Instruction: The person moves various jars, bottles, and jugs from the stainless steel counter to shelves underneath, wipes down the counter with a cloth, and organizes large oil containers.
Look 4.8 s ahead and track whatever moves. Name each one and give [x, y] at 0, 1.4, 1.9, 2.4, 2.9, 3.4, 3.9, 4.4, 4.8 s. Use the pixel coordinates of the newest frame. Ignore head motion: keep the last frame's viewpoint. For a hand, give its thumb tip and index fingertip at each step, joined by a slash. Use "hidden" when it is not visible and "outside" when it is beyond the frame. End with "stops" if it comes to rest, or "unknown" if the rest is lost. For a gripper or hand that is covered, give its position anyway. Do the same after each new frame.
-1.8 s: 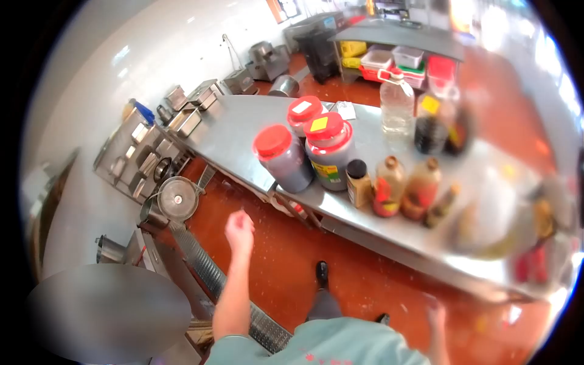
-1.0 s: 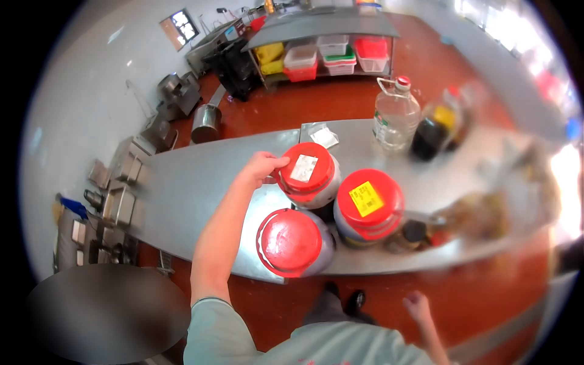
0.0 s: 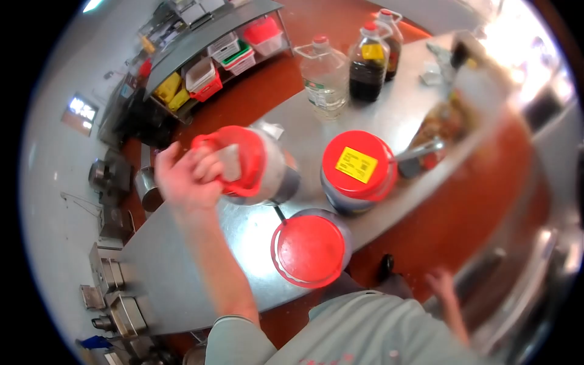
red-lidded jar with white sticker and orange label: [255, 166] [397, 257] [362, 214] hidden hidden hidden hidden hidden [349, 211]
dark sauce jar with plain red lid: [312, 246] [312, 246] [312, 246] [312, 246] [312, 246] [318, 250] [391, 286] [399, 263] [358, 234]
left hand: [177, 141]/[193, 155] [364, 258]/[361, 258] [331, 204]/[330, 205] [379, 257]/[377, 253] [314, 299]/[302, 290] [331, 284]/[328, 279] [412, 301]/[406, 302] [397, 267]/[391, 267] [355, 232]/[350, 235]
right hand: [428, 276]/[430, 274] [438, 288]/[439, 286] [435, 310]/[435, 310] [433, 300]/[433, 299] [430, 281]/[429, 280] [428, 284]/[428, 284] [422, 306]/[415, 296] [409, 279]/[414, 272] [437, 308]/[442, 306]

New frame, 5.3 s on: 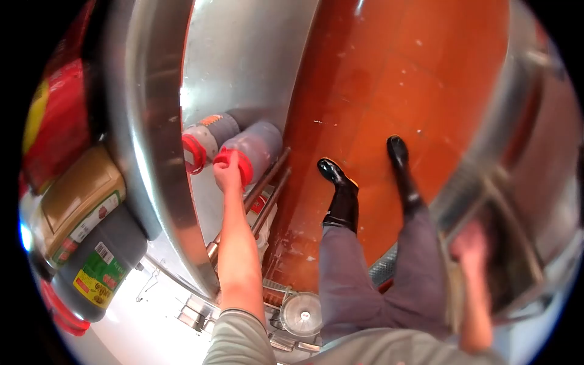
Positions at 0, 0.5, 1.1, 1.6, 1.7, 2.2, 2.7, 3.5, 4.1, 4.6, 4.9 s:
dark sauce jar with plain red lid: [250, 154] [298, 217] stops
large red-lidded jar with yellow sticker and ladle: [96, 267] [96, 267] [77, 287] [84, 262] [83, 263] [91, 282] [126, 279] [336, 280] [297, 167] [296, 163] [306, 161]
left hand: [233, 153]/[227, 163] [295, 236]/[282, 232] unknown
right hand: [460, 239]/[469, 225] [475, 236]/[479, 222] [515, 205]/[512, 186] unknown

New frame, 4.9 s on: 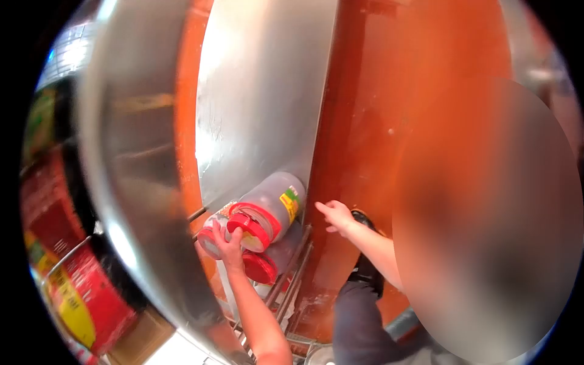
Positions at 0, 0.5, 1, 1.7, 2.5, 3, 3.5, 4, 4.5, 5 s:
brown sauce bottle with red handle: [55, 207] [55, 207] [55, 207] [110, 300] [360, 223] hidden hidden hidden hidden hidden
darker sauce bottle with red handle: [44, 140] [44, 140] [44, 140] [75, 151] [404, 96] hidden hidden hidden hidden hidden
spice container with black lid: [142, 325] [142, 325] [142, 325] [142, 325] [142, 325] [142, 325] [142, 325] [142, 325] [144, 334] [447, 263]
left hand: [238, 229]/[218, 221] [323, 313]/[296, 298] outside unknown
right hand: [319, 203]/[325, 208] [525, 203]/[525, 203] unknown

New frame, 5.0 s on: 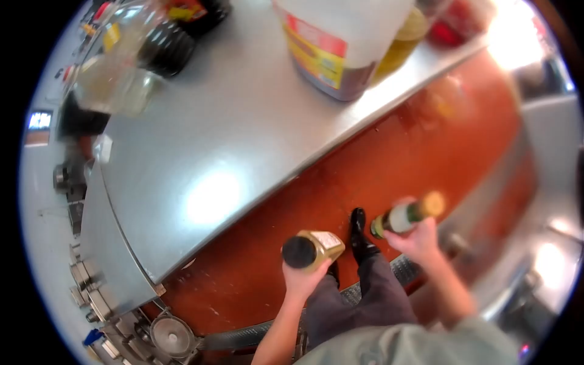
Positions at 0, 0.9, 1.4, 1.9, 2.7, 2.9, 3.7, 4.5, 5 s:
spice container with black lid: [312, 250] [281, 139] [288, 138] [270, 137] hidden hidden [269, 150] hidden hidden
slim green-labelled bottle with orange cap: [406, 215] [405, 207] [402, 203] [395, 198] [314, 150] [296, 152] [246, 156] hidden hidden
left hand: [329, 261]/[304, 241] [298, 135]/[284, 141] [299, 136]/[284, 124] [277, 133]/[265, 129] [306, 156]/[299, 153] [265, 139]/[257, 138] [243, 151]/[237, 152] [288, 258]/[280, 252] outside
right hand: [386, 231]/[398, 208] [392, 209]/[404, 194] [388, 205]/[400, 191] [383, 199]/[394, 185] [309, 155]/[310, 140] [308, 167]/[317, 147] [336, 225]/[340, 216] [402, 227]/[408, 221] [516, 15]/[498, 12]

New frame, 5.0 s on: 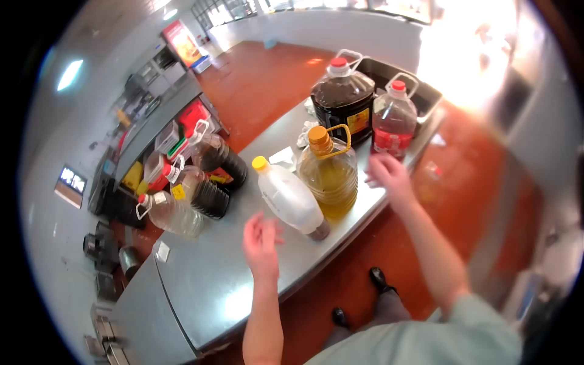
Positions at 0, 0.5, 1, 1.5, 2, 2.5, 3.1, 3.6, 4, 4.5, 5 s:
white plastic jug with yellow cap: [291, 199] [296, 219] [351, 312] [342, 288] [337, 295] [335, 331] [318, 343] [322, 340] [317, 345] [304, 353] [291, 358]
clear jug of yellow oil with orange cap: [328, 173] [342, 175] [426, 230] [386, 249] hidden hidden hidden hidden hidden hidden hidden
white wiping cloth: [308, 135] [308, 135] [308, 135] [308, 135] [308, 135] [308, 135] [309, 145] [276, 216] [326, 178] [315, 263] [282, 313]
left hand: [269, 222]/[266, 215] [295, 209]/[297, 209] [347, 322]/[349, 317] [344, 288]/[344, 288] [338, 293]/[337, 293] [335, 337]/[336, 336] [317, 353]/[319, 350] [319, 349]/[319, 347] [316, 355]/[316, 353] [292, 364]/outside outside
right hand: [373, 161]/[369, 162] [356, 128]/[361, 137] [434, 200]/[438, 206] [391, 240]/[392, 243] [355, 211]/[353, 212] [375, 242]/[376, 241] [307, 150]/[308, 145] [290, 228]/[286, 219] [332, 188]/[329, 180] [329, 272]/[320, 264] [283, 308]/[280, 319]

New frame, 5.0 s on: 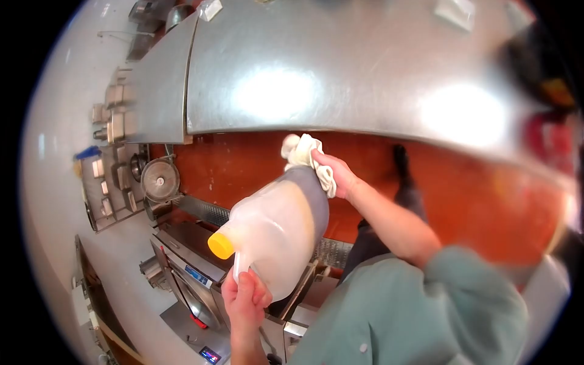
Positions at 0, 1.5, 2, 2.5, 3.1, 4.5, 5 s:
white plastic jug with yellow cap: [274, 234] [286, 231] [349, 189] [377, 128] [367, 113] [371, 106] [371, 106]
clear jug of yellow oil with orange cap: hidden hidden [408, 121] [408, 121] [408, 121] [425, 114] [404, 107]
white wiping cloth: [308, 158] [315, 164] [434, 187] hidden hidden hidden hidden
left hand: [238, 270]/[253, 276] [250, 261]/[264, 271] [344, 204]/[343, 204] [381, 129]/[379, 132] [371, 91]/[371, 92] [444, 108]/[445, 119] [417, 104]/[422, 110]
right hand: [315, 151]/[301, 159] [318, 155]/[308, 162] [429, 180]/[439, 165] [460, 105]/[470, 84] [461, 105]/[475, 86] [472, 114]/[473, 91] [457, 106]/[468, 86]

